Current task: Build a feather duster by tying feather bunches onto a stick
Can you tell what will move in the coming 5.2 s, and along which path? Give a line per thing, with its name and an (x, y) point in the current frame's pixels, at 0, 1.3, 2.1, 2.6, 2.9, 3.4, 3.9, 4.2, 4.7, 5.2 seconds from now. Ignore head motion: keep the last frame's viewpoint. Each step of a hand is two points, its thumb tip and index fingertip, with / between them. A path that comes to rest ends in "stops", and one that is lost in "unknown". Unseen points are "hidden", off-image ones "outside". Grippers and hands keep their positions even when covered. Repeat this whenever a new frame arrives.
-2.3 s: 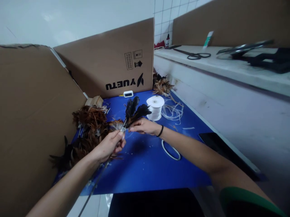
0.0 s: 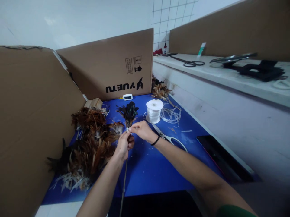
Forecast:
stick with black feathers: (129, 124) (126, 125) (127, 125) (129, 125) (130, 125) (130, 127) (130, 127) (131, 126) (131, 127) (132, 129)
right hand: (130, 129)/(130, 132) (128, 132)/(128, 132) (133, 131)/(129, 128) (131, 130)/(130, 132) (133, 129)/(132, 132) (133, 130)/(133, 132) (135, 131)/(134, 131) (131, 130)/(136, 134) (131, 129)/(138, 131) (131, 132)/(138, 132)

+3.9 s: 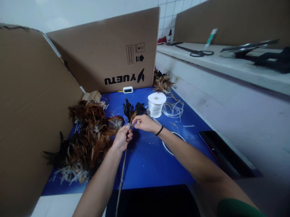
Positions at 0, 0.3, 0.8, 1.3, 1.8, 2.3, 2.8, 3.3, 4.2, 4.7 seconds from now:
stick with black feathers: (130, 121) (131, 121) (132, 121) (132, 123) (133, 124) (134, 127) (134, 128) (134, 131) (134, 133) (134, 133)
white binding string: (132, 125) (130, 125) (132, 127) (131, 127) (133, 128) (135, 130) (136, 129) (135, 128) (135, 131) (135, 120)
left hand: (131, 125)/(131, 127) (132, 125)/(132, 129) (131, 126)/(131, 126) (130, 126)/(131, 128) (132, 127)/(133, 129) (133, 127)/(134, 128) (134, 128)/(135, 129) (137, 129)/(137, 129) (135, 127)/(134, 128) (135, 127)/(134, 129)
right hand: (135, 126)/(134, 125) (131, 124)/(137, 128) (131, 124)/(139, 126) (131, 126)/(139, 127) (133, 128)/(139, 127) (135, 129)/(137, 129) (140, 129)/(137, 130) (139, 126)/(137, 129) (139, 139)/(138, 138) (137, 127)/(136, 129)

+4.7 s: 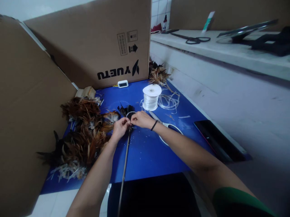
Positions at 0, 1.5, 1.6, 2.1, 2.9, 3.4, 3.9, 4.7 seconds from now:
stick with black feathers: (130, 128) (131, 126) (131, 126) (131, 126) (131, 125) (130, 126) (129, 125) (134, 114)
white binding string: (130, 115) (131, 121) (131, 121) (132, 121) (131, 115) (129, 113) (127, 112) (134, 100)
left hand: (131, 122)/(130, 124) (129, 123)/(131, 122) (130, 123)/(131, 121) (130, 123)/(132, 121) (129, 121)/(128, 120) (127, 119)/(125, 120) (126, 118)/(124, 120) (135, 117)/(135, 121)
right hand: (132, 121)/(132, 123) (131, 122)/(129, 120) (131, 122)/(129, 121) (134, 122)/(131, 122) (134, 124)/(135, 125) (135, 125)/(133, 125) (134, 125)/(134, 126) (132, 112)/(136, 114)

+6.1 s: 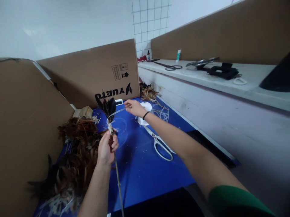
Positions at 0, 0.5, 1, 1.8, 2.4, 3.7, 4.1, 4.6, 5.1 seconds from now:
stick with black feathers: (110, 125) (114, 124) (109, 126) (110, 127) (115, 126) (110, 129) (122, 135) (116, 141) (117, 148)
white binding string: (117, 112) (128, 111) (128, 126) (128, 151) (130, 149) (120, 149) (124, 143) (119, 146) (120, 159)
left hand: (112, 131)/(113, 136) (116, 130)/(115, 135) (112, 131)/(111, 134) (113, 130)/(116, 135) (117, 132)/(120, 136) (112, 133)/(116, 137) (120, 143)/(129, 145) (115, 150)/(125, 151) (115, 159)/(125, 162)
right hand: (128, 110)/(124, 106) (142, 98)/(140, 98) (153, 123)/(152, 124) (107, 124)/(114, 128) (112, 122)/(115, 125) (107, 133)/(107, 133) (93, 186)/(76, 179) (85, 162)/(82, 164) (89, 156)/(81, 160)

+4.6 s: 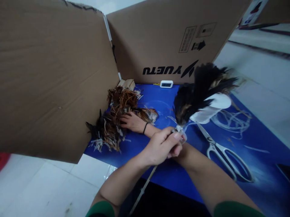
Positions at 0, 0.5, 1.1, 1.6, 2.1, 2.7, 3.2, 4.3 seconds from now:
stick with black feathers: (180, 124) (184, 133) (188, 148) (185, 147) (174, 138) (167, 141) (169, 142) (171, 146)
white binding string: (184, 131) (186, 146) (188, 159) (187, 162) (179, 160) (167, 147) (169, 149) (170, 153)
left hand: (180, 133)/(186, 139) (184, 144)/(188, 152) (187, 159)/(191, 168) (185, 158)/(191, 165) (175, 147)/(180, 152) (166, 151)/(172, 156) (168, 151)/(174, 156) (169, 156)/(175, 161)
right hand: (125, 126)/(121, 126) (132, 123)/(125, 123) (123, 135)/(130, 134) (132, 128)/(135, 129) (137, 126)/(139, 126) (125, 127)/(125, 119) (135, 119)/(138, 116) (127, 113)/(125, 115)

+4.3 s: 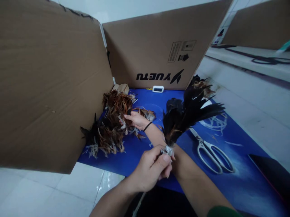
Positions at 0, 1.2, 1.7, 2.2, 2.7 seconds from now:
stick with black feathers: (169, 145) (159, 124) (160, 114) (161, 116) (162, 117)
white binding string: (169, 151) (167, 147) (170, 138) (168, 142) (171, 145)
small brown feather bunch: (130, 122) hidden (191, 104) (171, 109) (167, 111)
left hand: (169, 155)/(174, 159) (160, 132)/(163, 134) (164, 119)/(162, 124) (161, 119)/(162, 128) (163, 122)/(162, 130)

